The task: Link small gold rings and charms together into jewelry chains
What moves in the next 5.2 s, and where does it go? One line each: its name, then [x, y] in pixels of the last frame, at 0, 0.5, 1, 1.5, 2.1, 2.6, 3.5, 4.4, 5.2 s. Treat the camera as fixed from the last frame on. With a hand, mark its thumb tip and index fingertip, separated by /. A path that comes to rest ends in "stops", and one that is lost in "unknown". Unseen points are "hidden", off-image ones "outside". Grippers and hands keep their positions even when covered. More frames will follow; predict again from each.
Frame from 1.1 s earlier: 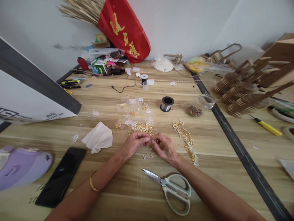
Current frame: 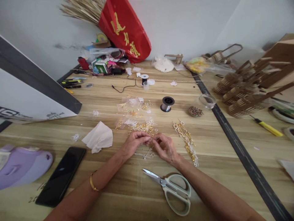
left hand: [150, 138]/[151, 138] [150, 139]/[151, 138] [151, 139]/[151, 138] [151, 139]/[151, 139] [151, 140]/[151, 139] [150, 138]/[151, 140] [148, 136]/[148, 138] [150, 138]/[150, 139] [150, 143]/[157, 143]
right hand: [153, 142]/[151, 143] [153, 142]/[151, 143] [153, 142]/[152, 143] [153, 141]/[152, 143] [152, 141]/[152, 142] [152, 141]/[151, 141] [157, 136]/[153, 137] [151, 142]/[150, 138] [156, 138]/[156, 139]

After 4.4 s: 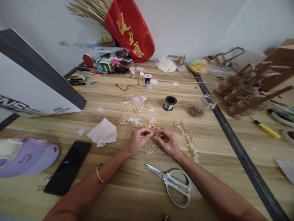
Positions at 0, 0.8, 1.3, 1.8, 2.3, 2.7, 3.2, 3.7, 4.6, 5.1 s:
left hand: [153, 134]/[154, 135] [153, 139]/[160, 139] [158, 144]/[159, 144] [158, 141]/[158, 144] stops
right hand: [155, 138]/[154, 134] [160, 134]/[159, 135] [163, 129]/[163, 131] stops

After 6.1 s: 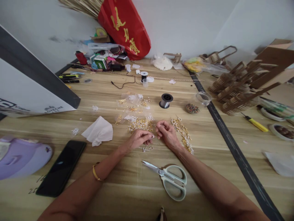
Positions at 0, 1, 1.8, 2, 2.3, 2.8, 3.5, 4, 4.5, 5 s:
left hand: [154, 136]/[153, 142] [154, 137]/[154, 141] [154, 136]/[152, 142] [154, 136]/[152, 142] [155, 137]/[152, 141] [153, 136]/[152, 137] [151, 132]/[149, 133] [151, 134]/[149, 135] [150, 132]/[148, 135] [150, 131]/[147, 133]
right hand: [159, 125]/[158, 127] [158, 126]/[158, 128] [158, 126]/[158, 128] [158, 126]/[158, 128] [158, 125]/[158, 127] [159, 125]/[159, 127] [151, 135]/[151, 136] [150, 136]/[150, 137] [150, 135]/[150, 138] [151, 133]/[151, 135]

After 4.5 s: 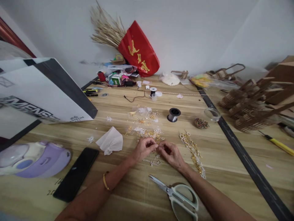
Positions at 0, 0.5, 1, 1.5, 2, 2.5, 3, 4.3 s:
left hand: [159, 146]/[157, 148] [158, 144]/[155, 146] [146, 134]/[149, 132] [148, 138]/[151, 138] [147, 137]/[150, 134] [147, 137]/[148, 137] [147, 138]/[149, 137] [146, 135]/[148, 135]
right hand: [159, 149]/[159, 151] [160, 147]/[159, 149] [162, 143]/[162, 146] stops

